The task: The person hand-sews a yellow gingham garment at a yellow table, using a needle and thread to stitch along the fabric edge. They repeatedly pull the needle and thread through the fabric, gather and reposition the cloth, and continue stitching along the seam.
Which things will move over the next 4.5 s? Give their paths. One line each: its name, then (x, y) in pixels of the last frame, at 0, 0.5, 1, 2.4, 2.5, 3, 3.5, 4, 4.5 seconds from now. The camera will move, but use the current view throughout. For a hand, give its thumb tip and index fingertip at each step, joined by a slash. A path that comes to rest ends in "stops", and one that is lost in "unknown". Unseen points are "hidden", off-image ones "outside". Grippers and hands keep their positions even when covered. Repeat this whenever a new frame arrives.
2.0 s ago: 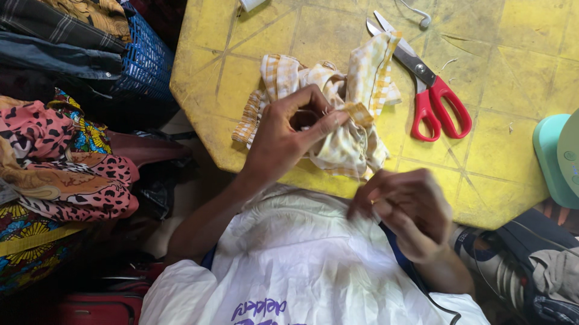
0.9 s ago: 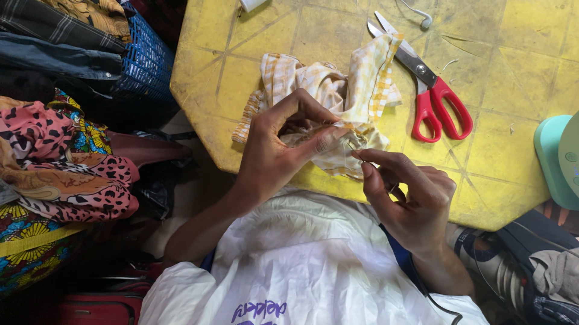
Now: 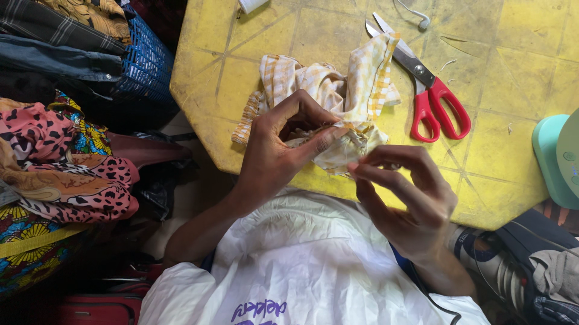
yellow gingham garment: (327, 97) (328, 101) (327, 101) (313, 102) (310, 102) (312, 101) (306, 111) stops
sewing needle with thread: (356, 155) (359, 152) (362, 151) (347, 155) (343, 156) (339, 150) (346, 166) hidden hidden
left hand: (337, 136)/(327, 126) (338, 138)/(330, 130) (337, 135)/(327, 127) (319, 134)/(311, 129) (318, 134)/(310, 128) (318, 142)/(309, 133) (327, 182)/(331, 167) (317, 189)/(329, 172) (314, 176)/(321, 165)
right hand: (361, 174)/(360, 165) (360, 157)/(375, 158) (363, 159)/(377, 167) (349, 168)/(358, 169) (346, 170)/(354, 171) (341, 163)/(350, 166) (348, 162)/(352, 150) (347, 173)/(356, 147) (370, 141)/(351, 138)

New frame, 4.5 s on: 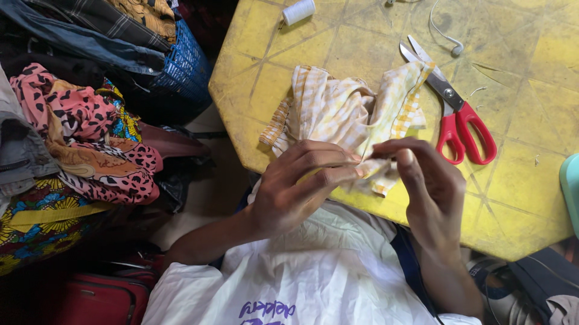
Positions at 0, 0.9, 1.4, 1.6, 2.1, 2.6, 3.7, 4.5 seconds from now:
sewing needle with thread: hidden (385, 187) (346, 212) (338, 220) (343, 183) (336, 179) (347, 178) hidden
left hand: (345, 181)/(357, 171) (295, 163)/(301, 140) (318, 180)/(305, 136) (323, 181)/(312, 133) (315, 183)/(317, 141) (314, 183)/(323, 149) (323, 200)/(340, 176) (349, 188)/(355, 173)
right hand: (403, 155)/(383, 150) (400, 183)/(380, 187) (359, 220)/(331, 219) (350, 233)/(322, 229) (354, 199)/(340, 195) (348, 193)/(334, 188) (348, 189)/(339, 181) (376, 182)/(362, 168)

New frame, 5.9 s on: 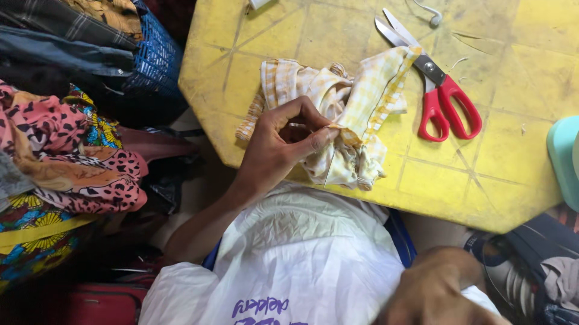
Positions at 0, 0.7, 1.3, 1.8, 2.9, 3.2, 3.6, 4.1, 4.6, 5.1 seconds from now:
yellow gingham garment: (333, 110) (332, 107) (332, 104) (330, 104) (327, 106) (327, 107) (325, 107) (326, 109) (304, 119) (247, 135)
sewing needle with thread: hidden hidden hidden (361, 157) (359, 148) (357, 159) (351, 157) (345, 152) (303, 151) (262, 150)
left hand: (330, 134)/(325, 133) (333, 130)/(329, 128) (329, 131)/(325, 125) (328, 128)/(313, 101) (330, 156)/(344, 134) (323, 153)/(332, 136) (331, 165)/(334, 141) (327, 171)/(336, 141) (262, 158)/(267, 128) (218, 157)/(214, 128)
right hand: outside/(402, 320) (356, 203)/(367, 189) (376, 199)/(354, 184) (360, 160)/(378, 150) (384, 179)/(369, 149) (367, 171)/(368, 156) (374, 172)/(366, 155) (369, 175)/(359, 153) (305, 157)/(282, 131) (276, 157)/(255, 138)

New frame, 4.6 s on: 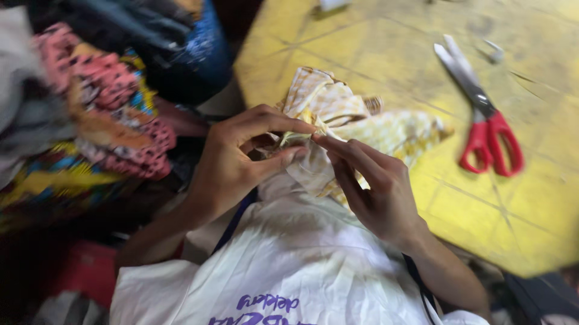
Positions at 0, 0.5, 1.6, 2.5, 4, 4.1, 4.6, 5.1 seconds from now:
yellow gingham garment: (344, 126) (289, 133) (280, 126) (270, 132) (281, 134) stops
sewing needle with thread: (334, 157) (295, 150) (283, 150) (264, 139) (321, 228) (328, 229) (327, 184) (299, 178)
left hand: (297, 157)/(307, 129) (256, 150)/(259, 121) (266, 166)/(257, 146) (261, 184)/(255, 168) (241, 163)/(242, 158) (246, 171)/(247, 163) (254, 187)/(260, 173) (258, 187)/(270, 186)
right hand: (334, 163)/(319, 134) (308, 159)/(291, 138) (289, 161)/(289, 147) (286, 173)/(287, 161) (347, 232)/(336, 235) (346, 238)/(336, 243) (345, 190)/(335, 183) (324, 184)/(311, 169)

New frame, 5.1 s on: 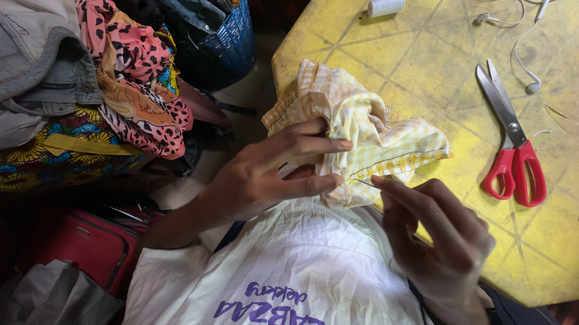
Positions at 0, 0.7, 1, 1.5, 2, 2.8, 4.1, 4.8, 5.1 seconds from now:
yellow gingham garment: (359, 135) (356, 132) (355, 132) (356, 128) (357, 148) (362, 145) (358, 141) (369, 145) (368, 145)
sewing needle with thread: (365, 182) (346, 172) (345, 172) hidden hidden (365, 155) hidden hidden hidden
left hand: (318, 181)/(341, 183) (324, 190)/(341, 190) (326, 195)/(336, 193) (351, 181)/(364, 174) (359, 150)/(368, 140) (365, 141)/(369, 133) (372, 161)/(385, 131) (364, 155)/(369, 142) (363, 148)/(364, 138)
right hand: (387, 194)/(384, 176) (367, 186)/(362, 168) (366, 190)/(360, 166) (358, 184)/(352, 173) (368, 166)/(376, 136) (367, 162)/(370, 147) (388, 173)/(389, 155) (400, 165)/(397, 154) (400, 163)/(399, 156)

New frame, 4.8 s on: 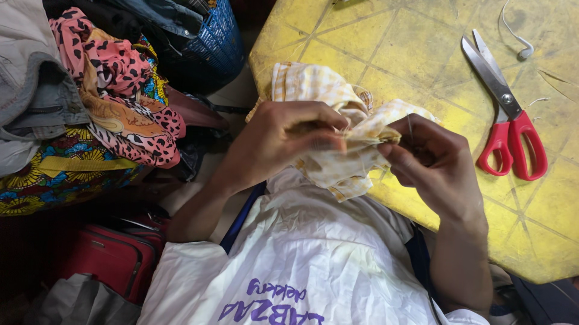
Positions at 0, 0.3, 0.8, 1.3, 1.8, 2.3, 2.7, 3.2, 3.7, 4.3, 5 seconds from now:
yellow gingham garment: (348, 134) (348, 134) (348, 135) (347, 133) (342, 133) (344, 135) (341, 127) stops
sewing needle with thread: hidden hidden hidden (365, 164) (387, 171) (376, 159) (366, 147) (376, 155) (374, 158) (375, 157) (375, 150)
left hand: (340, 145)/(346, 131) (339, 138)/(340, 127) (341, 136)/(343, 132) (338, 129)/(336, 131) (329, 125)/(332, 128) (335, 131)/(341, 133) (342, 134)/(334, 140) (359, 145)/(358, 141) (356, 145)/(359, 141) (354, 164)/(358, 143) (354, 171)/(364, 150)
right hand: (385, 149)/(382, 138) (385, 147)/(384, 140) (371, 170)/(386, 149) (372, 184)/(378, 174) (399, 187)/(400, 180) (457, 161)/(427, 126) (391, 192)/(380, 151) (392, 187)/(383, 151) (389, 184)/(382, 153) (385, 182)/(383, 151) (367, 208)/(373, 188)

